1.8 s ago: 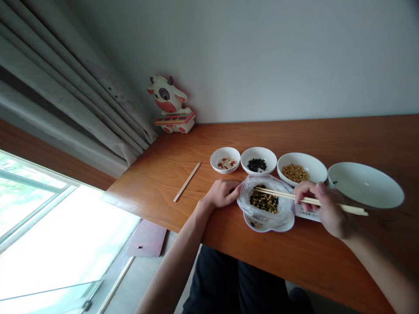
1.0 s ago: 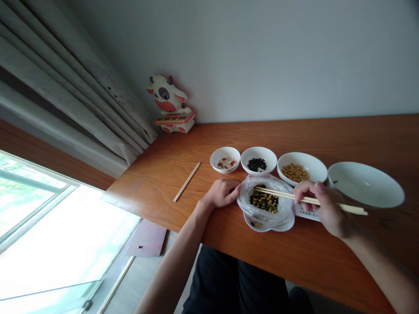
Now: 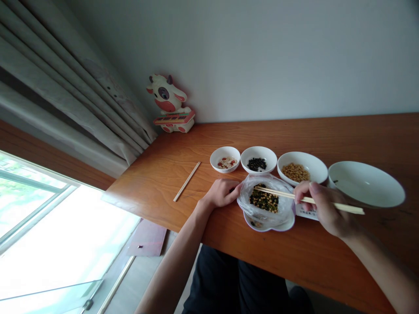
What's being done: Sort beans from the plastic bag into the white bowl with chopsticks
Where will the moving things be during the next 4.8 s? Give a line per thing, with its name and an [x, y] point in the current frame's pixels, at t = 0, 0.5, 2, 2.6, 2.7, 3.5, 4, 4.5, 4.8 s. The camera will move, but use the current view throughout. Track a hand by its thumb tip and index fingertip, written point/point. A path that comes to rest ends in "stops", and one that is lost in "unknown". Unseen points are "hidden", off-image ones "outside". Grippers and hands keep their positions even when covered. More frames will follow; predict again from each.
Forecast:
pair of wooden chopsticks: [308, 200] [311, 200] [316, 198] [323, 194] [324, 192] [326, 199] [351, 197] outside outside
right hand: [312, 187]/[299, 203] [322, 186]/[300, 202] [330, 179]/[308, 200] [346, 172]/[323, 195] [350, 169]/[328, 194] [353, 181]/[325, 201] [399, 184]/[351, 201] outside outside

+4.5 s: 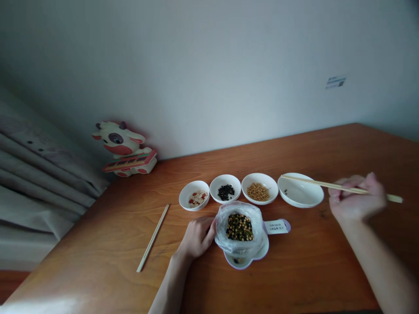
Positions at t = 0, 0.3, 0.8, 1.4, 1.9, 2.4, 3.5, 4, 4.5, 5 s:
pair of wooden chopsticks: [336, 187] [344, 188] [327, 189] [324, 188] [315, 173] [310, 180] [288, 193] [287, 194] [290, 195] [293, 194]
left hand: [218, 223]/[213, 234] [217, 223]/[213, 234] [217, 223]/[211, 235] [223, 226]/[216, 238] [233, 225]/[224, 236] stops
right hand: [371, 176]/[353, 191] [382, 178]/[359, 191] [361, 174]/[330, 190] [350, 170]/[321, 190] [334, 151]/[308, 174] [327, 163]/[300, 183] [286, 187]/[282, 195] [286, 187]/[281, 195] [290, 185]/[283, 196] [291, 183]/[285, 195]

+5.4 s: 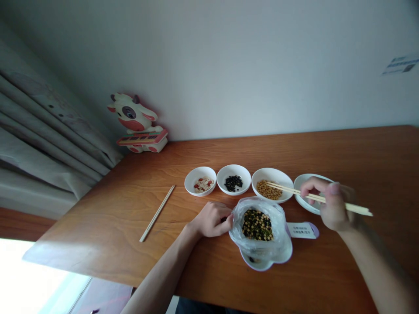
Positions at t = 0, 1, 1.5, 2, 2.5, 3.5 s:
pair of wooden chopsticks: [317, 198] [304, 200] [320, 200] [310, 196] [327, 203] [311, 226]
right hand: [325, 186]/[304, 200] [302, 189]/[293, 197] [333, 186]/[312, 197] [353, 174]/[323, 200] [383, 169]/[353, 205] [326, 204]/[308, 232]

